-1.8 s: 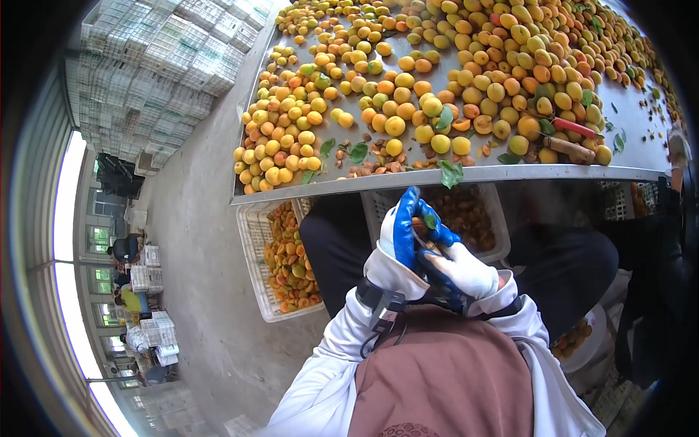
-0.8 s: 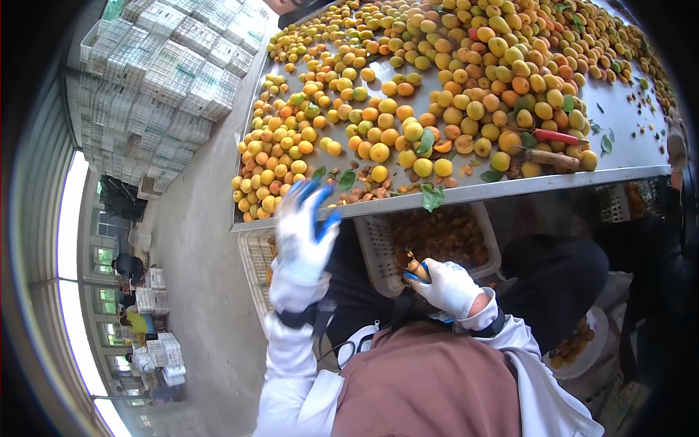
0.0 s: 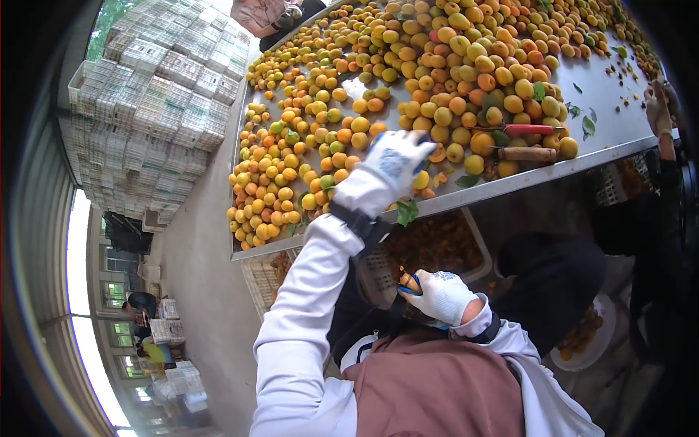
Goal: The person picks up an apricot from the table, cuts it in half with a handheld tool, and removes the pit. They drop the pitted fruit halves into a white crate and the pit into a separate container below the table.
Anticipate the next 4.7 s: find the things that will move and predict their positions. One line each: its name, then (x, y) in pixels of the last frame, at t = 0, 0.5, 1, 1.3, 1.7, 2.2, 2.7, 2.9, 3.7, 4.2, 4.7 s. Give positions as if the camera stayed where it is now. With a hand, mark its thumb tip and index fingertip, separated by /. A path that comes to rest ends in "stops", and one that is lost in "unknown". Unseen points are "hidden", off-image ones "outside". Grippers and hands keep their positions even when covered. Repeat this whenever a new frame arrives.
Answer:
wooden-handled loop pitting tool: (410, 281) (413, 278) (414, 275) (399, 272) (386, 274) (391, 276) (386, 286) (398, 277) (407, 275) (409, 266) (406, 262)
yellow apricot half: (436, 154) (411, 157) (383, 160) (354, 220) (381, 247) (386, 256) (393, 256) (373, 246) hidden hidden hidden
orange apricot half: hidden hidden (384, 194) (384, 194) (384, 194) (384, 194) (384, 194) (384, 194) (375, 200) (369, 205) (390, 239)
left hand: (418, 160)/(428, 145) (414, 164)/(413, 145) (372, 168)/(372, 160) (316, 220)/(333, 208) (336, 236)/(363, 240) (346, 238)/(367, 254) (356, 234)/(370, 260) (332, 232)/(362, 240) (379, 195)/(393, 181) (364, 202)/(366, 190) (369, 229)/(393, 228)
right hand: (404, 293)/(419, 287) (408, 292)/(424, 285) (407, 289)/(420, 282) (393, 289)/(397, 279) (379, 291)/(388, 287) (383, 290)/(389, 286) (386, 294)/(384, 295) (395, 282)/(404, 306) (400, 288)/(413, 284) (400, 284)/(406, 276) (398, 278)/(403, 270)

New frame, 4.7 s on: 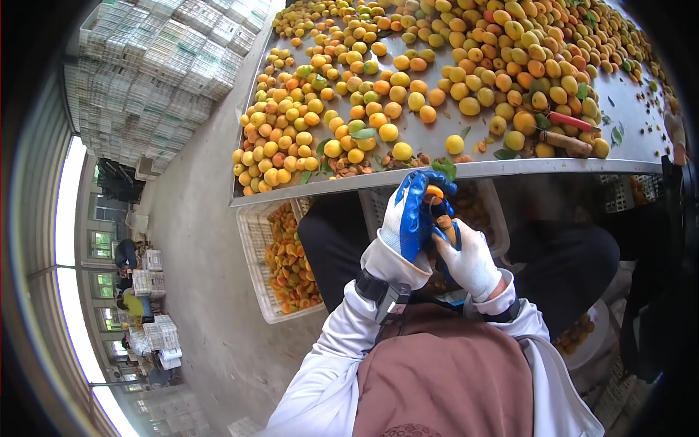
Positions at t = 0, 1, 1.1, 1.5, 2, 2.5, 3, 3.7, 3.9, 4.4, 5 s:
wooden-handled loop pitting tool: (444, 223) (443, 244) (447, 229) (440, 235) (444, 232) (461, 227) (460, 229) (457, 226) (513, 204) (529, 207) (530, 207)
orange apricot half: (434, 193) (420, 198) (400, 196) hidden hidden hidden hidden hidden hidden hidden hidden
large orange apricot half: (524, 122) (524, 122) (524, 122) (524, 122) (524, 122) (524, 122) (524, 122) (524, 122) (524, 122) (524, 122) (480, 148)
left hand: (416, 177)/(440, 182) (408, 180)/(425, 180) (384, 180)/(401, 175) (256, 243)/(251, 235) (414, 119)/(412, 91) (440, 89)/(433, 78) (474, 98)/(473, 80) (382, 126)/(393, 111) (464, 127)/(482, 104) (462, 122)/(465, 119) (474, 146)/(494, 130)
right hand: (434, 238)/(438, 230) (443, 258)/(440, 272) (441, 244)/(439, 256) (434, 252)/(435, 248) (435, 250)/(444, 242) (454, 243)/(462, 233) (453, 245)/(463, 234) (450, 240)/(455, 232) (494, 209)/(485, 209) (517, 210)/(505, 208) (517, 210)/(505, 210)

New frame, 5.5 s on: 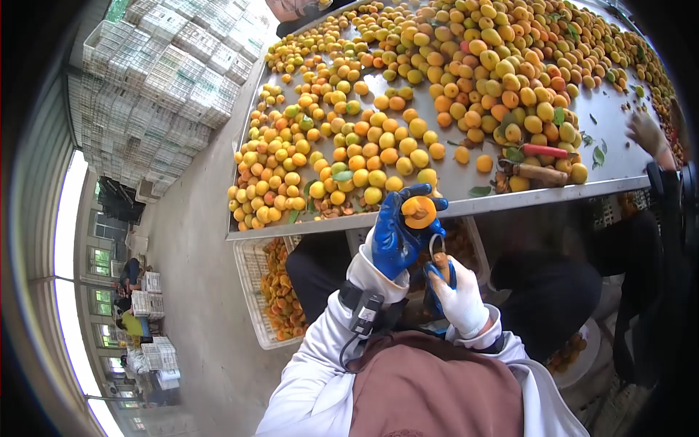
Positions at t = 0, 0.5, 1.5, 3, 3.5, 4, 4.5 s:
large orange apricot half: (418, 212) (425, 238) (429, 245) hidden hidden hidden hidden
left hand: (392, 194)/(426, 188) (406, 220)/(433, 218) (418, 222)/(436, 236) (250, 281)/(247, 275) (439, 151)/(448, 128) (444, 130)/(432, 129) (482, 74)/(498, 50)
right hand: (430, 274)/(431, 270) (429, 267)/(427, 264) (418, 277)/(412, 276) (424, 279)/(428, 270) (430, 278)/(434, 269) (441, 276)/(446, 262) (443, 270)/(448, 258)

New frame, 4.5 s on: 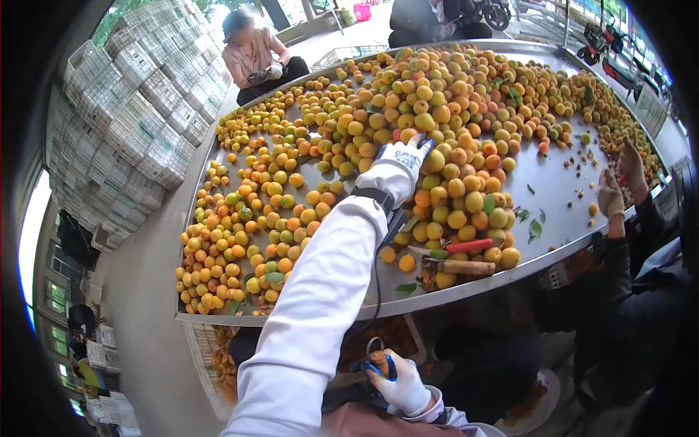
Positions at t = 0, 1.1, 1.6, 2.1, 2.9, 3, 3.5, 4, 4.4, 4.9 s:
wooden-handled loop pitting tool: (379, 358) (450, 237) (449, 255) (434, 268) (433, 280) stops
red-handled curved knife: (464, 247) hidden hidden hidden hidden hidden (448, 254) (466, 235) (299, 409) (315, 405)
yellow apricot: hidden (405, 211) (355, 219) (291, 350) (282, 403) (280, 400) (280, 387) (251, 383) stops
green leaf: (488, 204) (488, 204) (488, 204) (488, 204) (488, 204) (488, 204) (488, 204) (493, 190) (338, 377) (345, 388)
left hand: (409, 170)/(428, 141) (411, 219)/(403, 194) (350, 218)/(355, 202) (273, 351)/(280, 332) (267, 410)/(289, 388) (265, 407)/(287, 385) (279, 401)/(281, 368) (255, 399)/(247, 362) (260, 397)/(248, 361) (258, 403)/(253, 364)
right hand: (365, 370)/(370, 359) (452, 249)/(462, 230) (457, 271)/(459, 249) (446, 276)/(447, 260) (456, 250)/(458, 244) (459, 245)/(459, 238) (458, 262)/(457, 238) (482, 222)/(481, 202) (306, 404)/(313, 390) (323, 411)/(323, 401)

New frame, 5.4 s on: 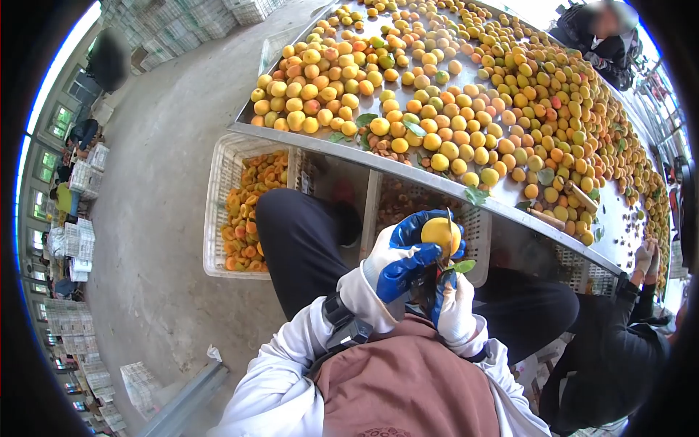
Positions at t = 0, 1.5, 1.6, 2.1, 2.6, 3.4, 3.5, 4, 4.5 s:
red-handled curved knife: (447, 268) (431, 262) (425, 262) (438, 261) (448, 248) (453, 240) (451, 248) (450, 259) (480, 247)
yellow apricot: (440, 236) (430, 225) (425, 222) (437, 234) (442, 226) (445, 227) (443, 228) (447, 240) (451, 249)
green leaf: (463, 267) (447, 246) (457, 240) hidden hidden hidden hidden hidden hidden
left hand: (437, 251)/(446, 216) (439, 234)/(436, 212) (438, 232)/(431, 207) (437, 227)/(439, 208) (449, 234)/(442, 216) (453, 234)/(449, 222) (453, 237)/(445, 224) (455, 236)/(452, 231) (455, 263)/(454, 229)
right hand: (443, 276)/(429, 275) (431, 277)/(433, 260) (443, 272)/(454, 243) (428, 268)/(430, 261) (439, 257)/(434, 247) (439, 264)/(441, 248) (440, 263)/(440, 251) (441, 262)/(431, 271) (465, 251)/(461, 245)

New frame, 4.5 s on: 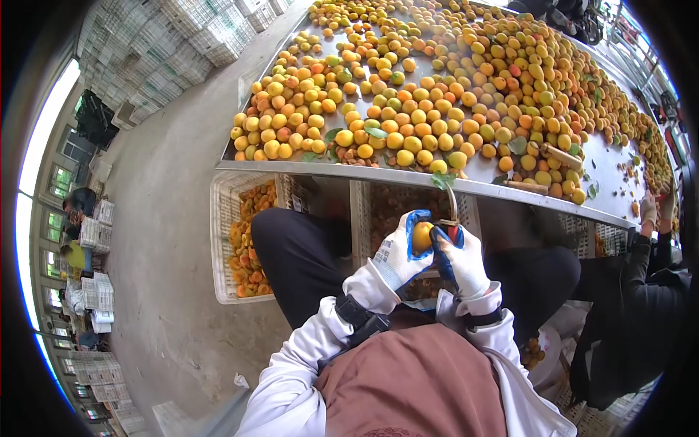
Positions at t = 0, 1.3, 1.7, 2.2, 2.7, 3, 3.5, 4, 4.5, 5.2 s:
red-handled curved knife: (453, 228) (464, 149) (304, 164) (508, 186) (534, 198) (527, 203) (517, 189) (511, 192) (522, 209) (488, 191)
yellow apricot: (424, 236) (388, 239) (402, 231) (421, 220) (452, 215) (450, 219) (451, 224) (445, 226) (434, 209) (420, 178)
cut yellow-orange apricot half: hidden (431, 162) (199, 265) hidden hidden hidden hidden hidden hidden hidden
left hand: (432, 249)/(424, 216) (377, 225)/(402, 214) (376, 230)/(396, 216) (418, 202)/(433, 205) (450, 199)/(453, 209) (463, 217)/(456, 206) (459, 221)/(455, 207) (458, 226)/(454, 216) (435, 186)/(441, 195) (407, 162)/(430, 159)
right hand: (436, 235)/(435, 230) (450, 151)/(437, 165) (275, 173)/(285, 164) (479, 172)/(468, 168) (490, 185)/(509, 158) (496, 185)/(483, 189) (500, 171)/(484, 187) (503, 179)/(490, 199) (515, 186)/(493, 203) (468, 182)/(462, 188)

